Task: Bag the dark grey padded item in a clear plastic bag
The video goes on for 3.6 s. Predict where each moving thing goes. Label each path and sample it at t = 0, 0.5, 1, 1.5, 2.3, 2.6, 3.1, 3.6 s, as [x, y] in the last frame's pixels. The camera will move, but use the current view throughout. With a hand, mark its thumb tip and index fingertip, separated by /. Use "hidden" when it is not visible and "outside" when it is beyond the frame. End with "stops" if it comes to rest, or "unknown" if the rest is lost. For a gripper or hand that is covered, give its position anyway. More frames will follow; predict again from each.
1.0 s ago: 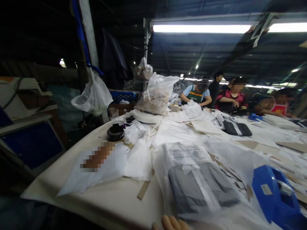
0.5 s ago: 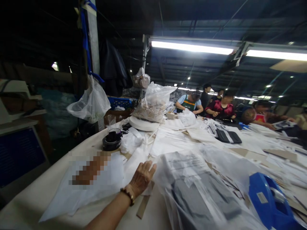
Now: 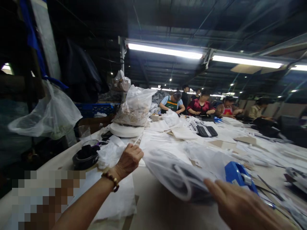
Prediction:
dark grey padded item in clear plastic bag: [180, 177] [172, 165] [167, 161] [168, 160] [170, 163] [169, 160] [168, 150] [162, 186]
left hand: [140, 153]/[140, 159] [155, 126]/[155, 131] [149, 127]/[149, 132] [160, 128]/[157, 135] [167, 136]/[161, 138] [166, 135]/[157, 134] [161, 129]/[159, 130] [152, 215]/[159, 207]
right hand: [215, 196]/[200, 191] [218, 138]/[211, 136] [194, 131]/[189, 134] [183, 138]/[189, 139] [191, 139]/[196, 141] [187, 136]/[198, 138] [188, 130]/[193, 133] [192, 220]/[183, 221]

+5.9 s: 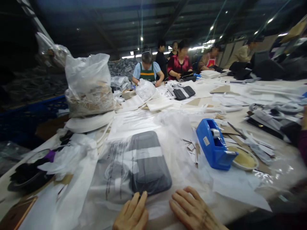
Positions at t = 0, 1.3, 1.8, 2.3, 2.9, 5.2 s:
dark grey padded item in clear plastic bag: [134, 166] hidden hidden [133, 165] [128, 169] hidden
right hand: [185, 215]/[174, 210] [231, 144]/[231, 151] [237, 166]/[236, 173] [173, 190]/[176, 199] [157, 178]/[153, 171] [234, 156]/[230, 160]

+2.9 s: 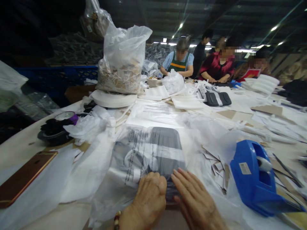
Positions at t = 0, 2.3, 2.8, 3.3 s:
dark grey padded item in clear plastic bag: [146, 163] hidden [152, 167] [145, 163]
right hand: [182, 190]/[177, 178] outside/[293, 212] unknown

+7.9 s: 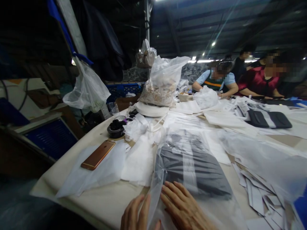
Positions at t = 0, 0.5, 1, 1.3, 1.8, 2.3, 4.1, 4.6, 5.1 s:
right hand: [169, 210]/[159, 195] outside outside/[198, 229] outside outside/[219, 214] [230, 199]/[222, 202] outside outside [241, 203]/[241, 214]

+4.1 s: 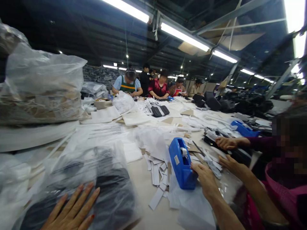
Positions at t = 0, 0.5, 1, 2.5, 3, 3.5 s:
right hand: [192, 161]/[190, 168] [200, 188]/[199, 196] [129, 204]/[129, 217] [191, 160]/[192, 169] [199, 187]/[199, 192] [67, 229]/outside

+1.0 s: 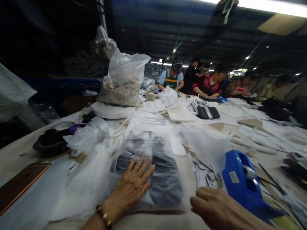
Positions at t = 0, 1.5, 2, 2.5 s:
right hand: [189, 195]/[188, 207] [273, 191]/[270, 203] outside [146, 184]/[150, 194]

